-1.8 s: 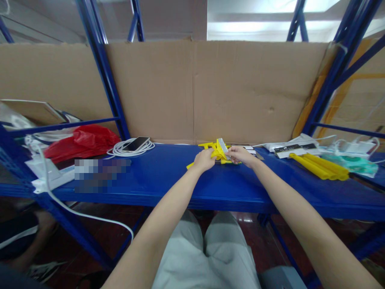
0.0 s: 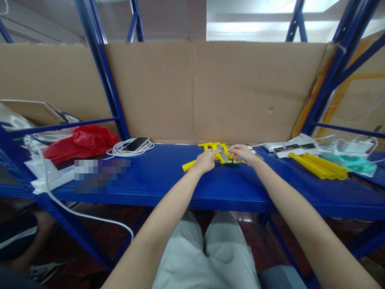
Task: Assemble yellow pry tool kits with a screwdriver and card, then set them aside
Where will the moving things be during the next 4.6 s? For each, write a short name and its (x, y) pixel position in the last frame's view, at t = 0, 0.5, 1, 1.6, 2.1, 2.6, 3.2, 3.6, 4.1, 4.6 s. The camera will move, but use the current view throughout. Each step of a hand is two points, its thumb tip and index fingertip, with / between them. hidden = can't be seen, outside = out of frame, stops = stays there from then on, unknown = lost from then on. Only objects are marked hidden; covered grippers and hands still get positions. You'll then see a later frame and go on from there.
yellow blade clamp plate: hidden hidden hidden (246, 154) (249, 151) (249, 149) (247, 149) (248, 146) (239, 147) (225, 151)
right hand: (226, 149)/(229, 152) (244, 156)/(244, 157) (247, 159)/(247, 156) (248, 156)/(251, 153) (250, 145)/(250, 146) (250, 144)/(249, 146) (249, 150)/(248, 150) (250, 149)/(249, 148) (240, 147)/(242, 143) (226, 151)/(227, 146)

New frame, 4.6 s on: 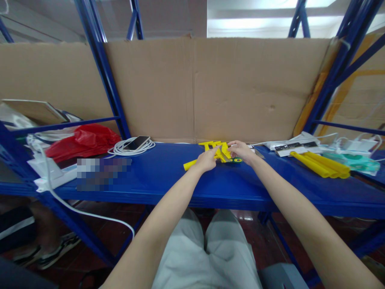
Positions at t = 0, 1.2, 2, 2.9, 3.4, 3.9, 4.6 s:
left hand: (215, 159)/(219, 146) (216, 160)/(219, 146) (216, 160)/(223, 152) (214, 153)/(222, 145) (216, 156)/(224, 149) stops
right hand: (227, 150)/(228, 145) (224, 152)/(223, 149) (252, 156)/(246, 152) (251, 154)/(249, 153) (252, 153)/(248, 149) unknown

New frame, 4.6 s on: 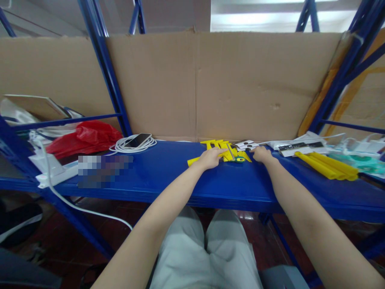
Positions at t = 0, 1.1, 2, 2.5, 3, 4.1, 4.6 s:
metal scraper blade: (231, 152) (235, 158) (235, 158) hidden hidden hidden hidden
yellow blade clamp plate: (228, 153) (232, 158) stops
left hand: (219, 157)/(226, 150) (224, 160)/(232, 155) stops
right hand: (253, 155)/(249, 153) (247, 157)/(248, 158) (245, 149)/(243, 153) (230, 148)/(229, 152) (230, 150)/(228, 153) (231, 150)/(231, 152) (232, 150)/(231, 152)

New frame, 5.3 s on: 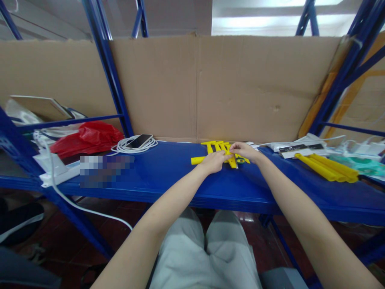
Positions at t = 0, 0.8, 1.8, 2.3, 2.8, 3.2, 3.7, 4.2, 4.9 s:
yellow scraper handle: (214, 161) (214, 160) (214, 160) (214, 160) (213, 159) (212, 158) (212, 159) (211, 146) (209, 162)
yellow blade clamp plate: (232, 161) (232, 161) (232, 161) (232, 161) (231, 157) (229, 155) (229, 155) (220, 136) hidden
left hand: (221, 160)/(232, 156) (222, 160)/(232, 157) (222, 160)/(233, 156) (222, 160)/(232, 157) (221, 158)/(231, 154) (221, 157)/(228, 149) (220, 158)/(225, 148) (216, 145)/(218, 132) (221, 154)/(221, 152)
right hand: (230, 151)/(231, 150) (231, 151)/(230, 152) (232, 152)/(231, 153) (232, 150)/(231, 152) (232, 145)/(234, 142) (227, 152)/(224, 146) (226, 154)/(222, 147) (257, 149)/(253, 146) (261, 156)/(258, 153)

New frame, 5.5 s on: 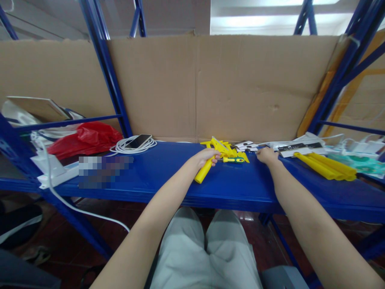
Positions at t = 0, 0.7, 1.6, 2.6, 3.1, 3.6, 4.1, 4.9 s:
green and yellow screwdriver: (232, 160) (232, 160) (232, 160) (232, 160) (232, 160) (232, 160) (231, 154) (234, 137)
left hand: (220, 155)/(220, 152) (220, 155)/(220, 152) (220, 155)/(221, 153) (221, 153)/(220, 150) (221, 153)/(219, 149) (214, 150)/(213, 147) (212, 150)/(211, 147) (212, 150)/(209, 148)
right hand: (258, 154)/(256, 154) (255, 155)/(253, 156) (224, 151)/(225, 148) (223, 148)/(224, 141) (224, 148)/(224, 139) (229, 153)/(233, 153) (234, 156)/(235, 152) (241, 128)/(242, 133)

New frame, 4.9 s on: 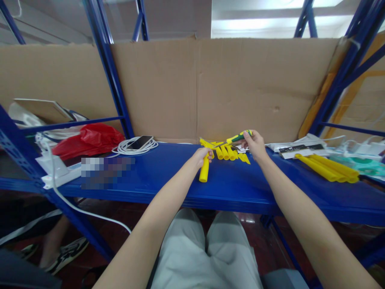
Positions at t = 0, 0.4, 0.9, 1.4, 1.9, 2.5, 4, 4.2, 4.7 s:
green and yellow screwdriver: (235, 139) (235, 139) (235, 138) (234, 139) (229, 138) (228, 136) (228, 139) stops
right hand: (242, 129)/(243, 134) (241, 130)/(242, 134) (241, 130)/(243, 134) (241, 132)/(242, 134) (233, 135)/(234, 132) (229, 126)/(237, 130) (236, 131)/(235, 135) stops

